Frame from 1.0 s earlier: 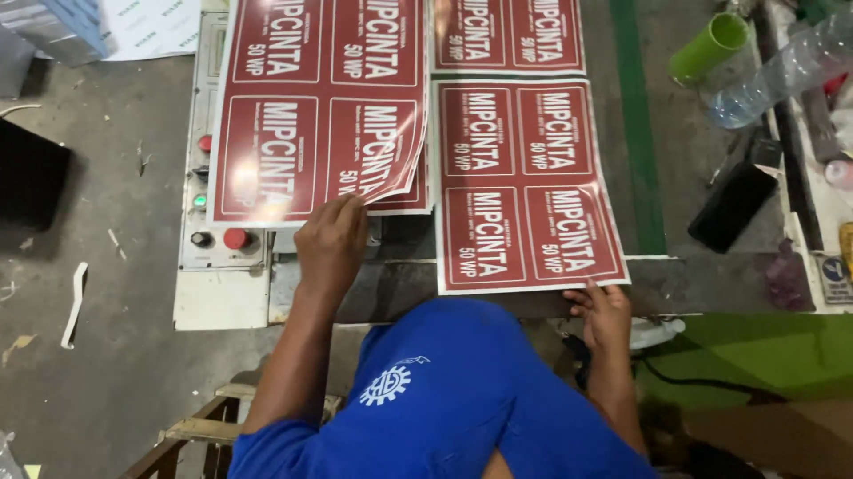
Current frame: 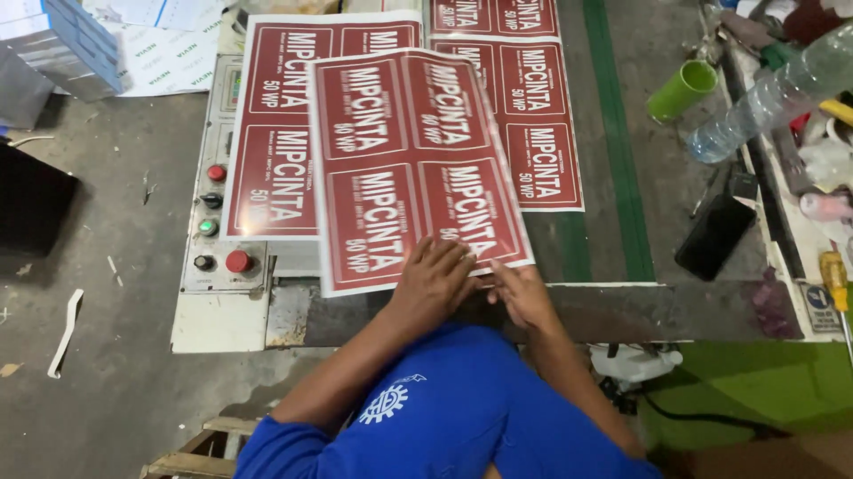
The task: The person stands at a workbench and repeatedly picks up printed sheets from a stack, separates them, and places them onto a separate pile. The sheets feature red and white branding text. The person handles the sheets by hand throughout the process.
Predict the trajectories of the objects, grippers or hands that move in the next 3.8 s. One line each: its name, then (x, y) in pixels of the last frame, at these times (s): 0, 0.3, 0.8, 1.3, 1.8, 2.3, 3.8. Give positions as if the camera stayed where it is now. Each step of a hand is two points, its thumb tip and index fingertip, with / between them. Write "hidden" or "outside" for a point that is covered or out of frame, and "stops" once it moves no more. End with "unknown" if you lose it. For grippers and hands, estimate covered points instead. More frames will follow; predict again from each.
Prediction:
red and white printed sheet: (414, 162) (494, 171) (519, 215) (511, 201) (507, 156) (507, 156) hidden
red and white printed sheet: (304, 120) (304, 120) (328, 125) (345, 132) (350, 146) (403, 168) (507, 173)
red and white printed sheet: hidden hidden hidden hidden hidden (297, 75) (333, 110)
left hand: (468, 275)/(463, 255) (393, 242)/(377, 211) (348, 218)/(345, 213) (363, 230)/(359, 224) (387, 242)/(387, 231) (444, 265)/(441, 242) (358, 220)/(357, 220)
right hand: (496, 264)/(486, 257) (562, 275)/(563, 265) (596, 308)/(592, 302) (577, 293)/(573, 292) (555, 278)/(547, 272) (504, 257)/(497, 252) (567, 261)/(564, 257)

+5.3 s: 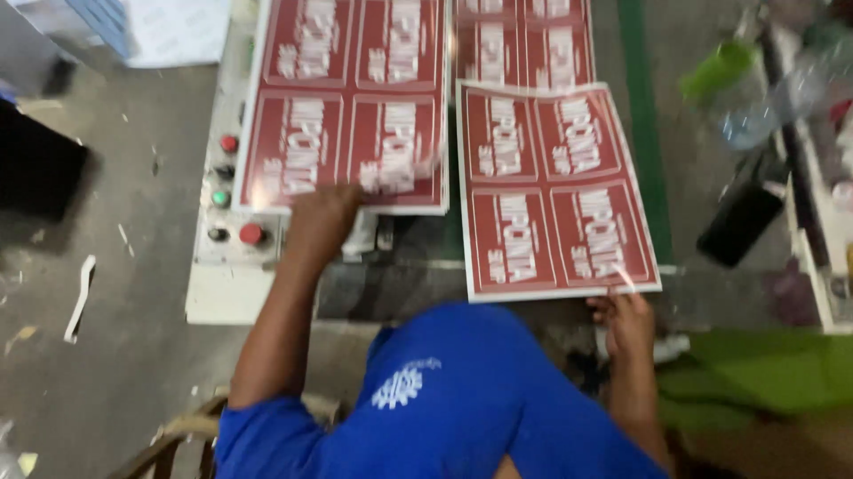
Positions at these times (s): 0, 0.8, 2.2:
red and white printed sheet: (548, 186) (524, 126) (524, 126)
red and white printed sheet: (348, 92) (353, 109) (539, 197)
left hand: (352, 205)/(356, 201) (375, 202)/(372, 194) (359, 195)/(358, 193)
right hand: (611, 291)/(608, 280) (581, 246)/(572, 243) (607, 291)/(602, 286)

